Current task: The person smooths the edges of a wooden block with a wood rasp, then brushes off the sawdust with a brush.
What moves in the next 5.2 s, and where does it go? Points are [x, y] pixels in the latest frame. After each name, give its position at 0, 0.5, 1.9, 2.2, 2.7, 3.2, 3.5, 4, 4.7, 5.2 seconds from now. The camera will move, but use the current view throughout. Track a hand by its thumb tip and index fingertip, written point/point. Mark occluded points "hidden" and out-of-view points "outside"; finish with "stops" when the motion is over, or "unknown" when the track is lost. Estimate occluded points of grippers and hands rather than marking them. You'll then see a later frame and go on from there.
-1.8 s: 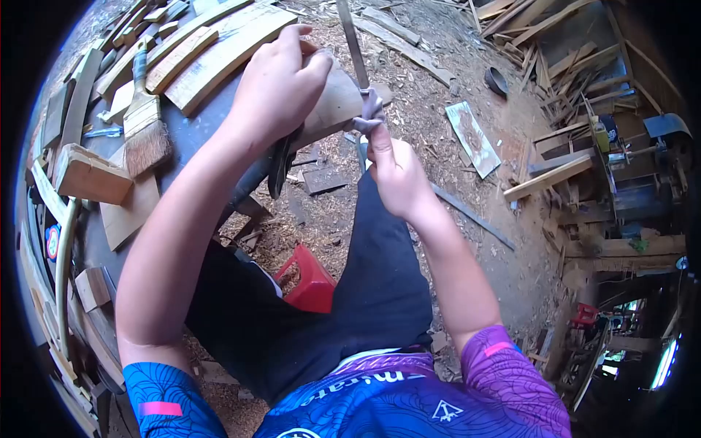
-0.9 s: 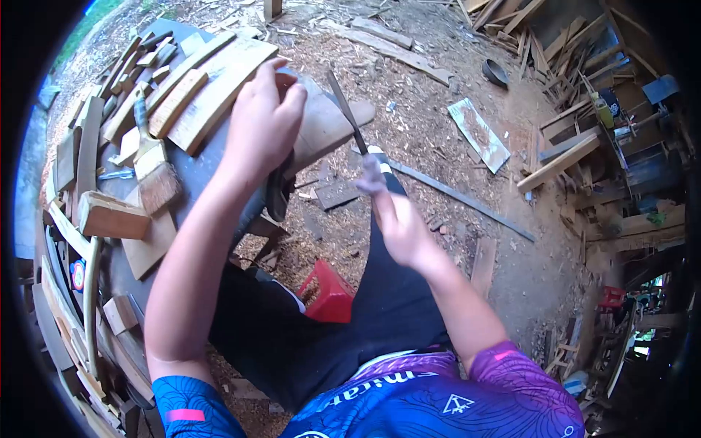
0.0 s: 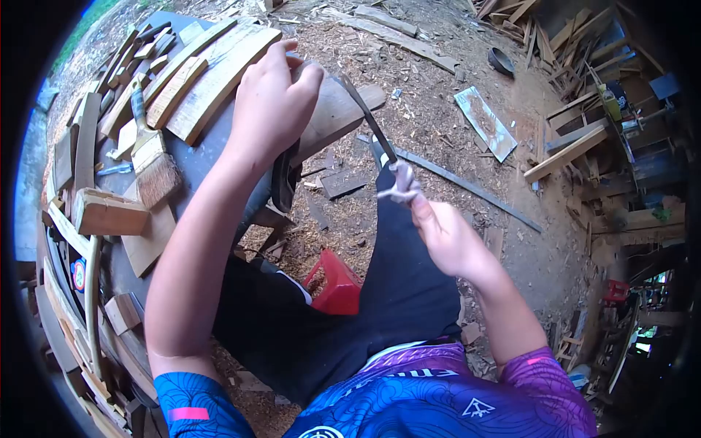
metal wood rasp with cloth-wrapped handle: [388, 151] [371, 122] [376, 144] [377, 188] [393, 195] [400, 195] [401, 193] [387, 170] stops
left hand: [307, 62]/[287, 43] [308, 62]/[290, 42] [304, 65]/[290, 47] [295, 73]/[290, 49] [282, 71]/[284, 51] [264, 67]/[269, 55] [264, 67]/[268, 58] [265, 68]/[270, 59] stops
right hand: [410, 182]/[386, 192] [393, 164]/[373, 174] [393, 186]/[377, 196] [400, 201]/[389, 225] [417, 219]/[395, 231] [421, 220]/[412, 252] [417, 211]/[412, 249] [404, 196]/[397, 242] [411, 193]/[406, 242] [410, 191]/[407, 238]

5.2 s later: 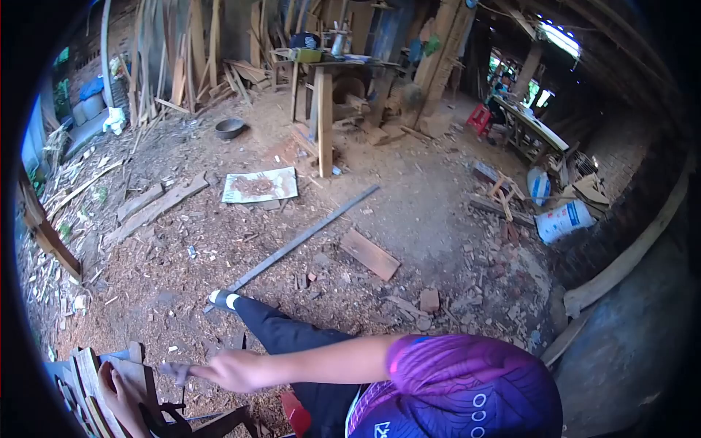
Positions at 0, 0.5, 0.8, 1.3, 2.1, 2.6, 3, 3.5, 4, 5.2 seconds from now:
metal wood rasp with cloth-wrapped handle: [175, 371] [174, 371] [178, 372] [173, 371] [147, 366] [146, 365] [148, 367] [158, 367] [168, 367] [145, 360]
right hand: [196, 370]/[234, 383] [192, 370]/[231, 383] [203, 373]/[241, 384] [194, 370]/[232, 382] [157, 367]/[195, 379] [161, 366]/[200, 382] [167, 367]/[202, 381] [177, 368]/[216, 381] [186, 370]/[224, 376] [174, 367]/[160, 342]

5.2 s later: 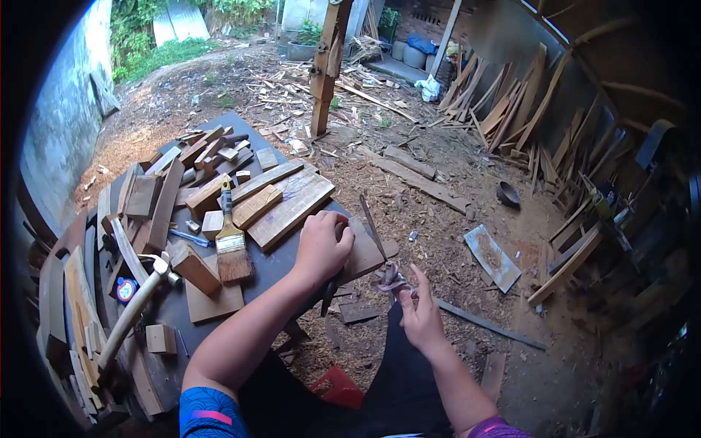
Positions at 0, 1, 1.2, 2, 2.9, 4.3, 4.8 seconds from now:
metal wood rasp with cloth-wrapped handle: [386, 260] [391, 266] [402, 291] [398, 292] [385, 282] [379, 291] [374, 285]
left hand: [347, 231]/[342, 222] [346, 231]/[340, 225] [348, 229]/[340, 222] [346, 226]/[341, 222] [347, 225]/[345, 219] [334, 219]/[338, 216] [332, 218]/[337, 217]
right hand: [403, 291]/[413, 270] [402, 299]/[402, 294] [410, 317]/[408, 308] [402, 320]/[404, 306] [392, 310]/[396, 304] [396, 323]/[400, 318] [388, 307]/[391, 304]

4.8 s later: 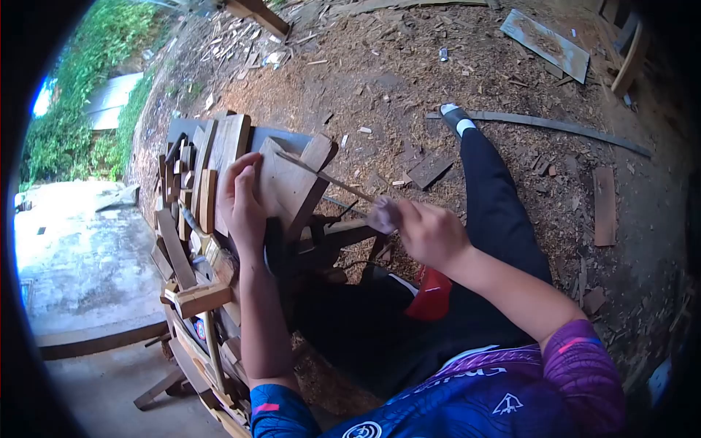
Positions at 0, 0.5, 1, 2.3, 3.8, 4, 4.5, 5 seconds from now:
metal wood rasp with cloth-wrapped handle: [356, 193] [307, 162] [371, 185] [370, 185] [321, 164] [371, 193] [322, 154] [334, 155]
right hand: [393, 211]/[396, 203] [350, 194]/[356, 186] [398, 214]/[386, 186] [400, 230]/[387, 199] [356, 200]/[371, 196] [397, 232]/[408, 224] [354, 195]/[355, 178] [370, 196]/[365, 171]

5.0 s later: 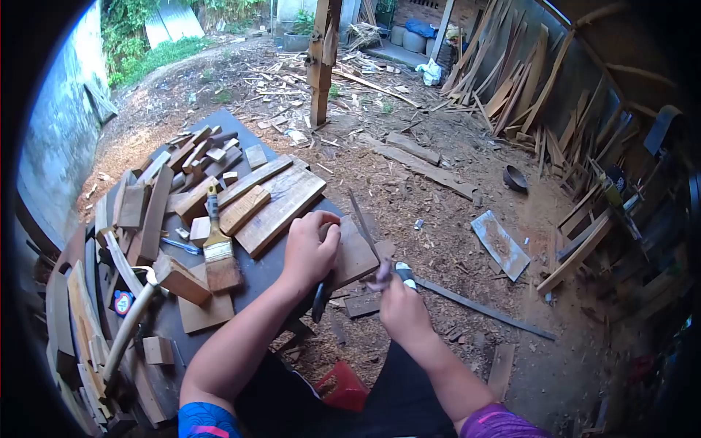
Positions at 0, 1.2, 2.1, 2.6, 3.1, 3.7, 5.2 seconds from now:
metal wood rasp with cloth-wrapped handle: [377, 256] [374, 251] [377, 253] [390, 288] [396, 297] [378, 254] [376, 259]
right hand: [387, 292]/[388, 276] [382, 287]/[386, 281] [385, 288]/[387, 267] [393, 318]/[396, 301] [398, 325]/[398, 303] [387, 288]/[385, 271] [388, 298]/[397, 261]

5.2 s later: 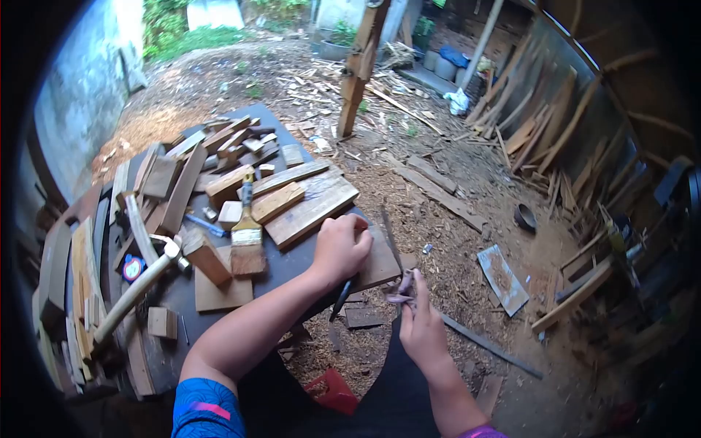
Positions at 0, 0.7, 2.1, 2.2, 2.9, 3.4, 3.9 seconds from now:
metal wood rasp with cloth-wrapped handle: [400, 268] [397, 261] [402, 276] [404, 287] [401, 292] [404, 272] [397, 252]
right hand: [404, 306]/[419, 272] [408, 308]/[411, 272] [409, 324]/[413, 289] [412, 332]/[417, 300] [405, 338]/[414, 300] [414, 324]/[415, 281] [410, 305]/[405, 262]

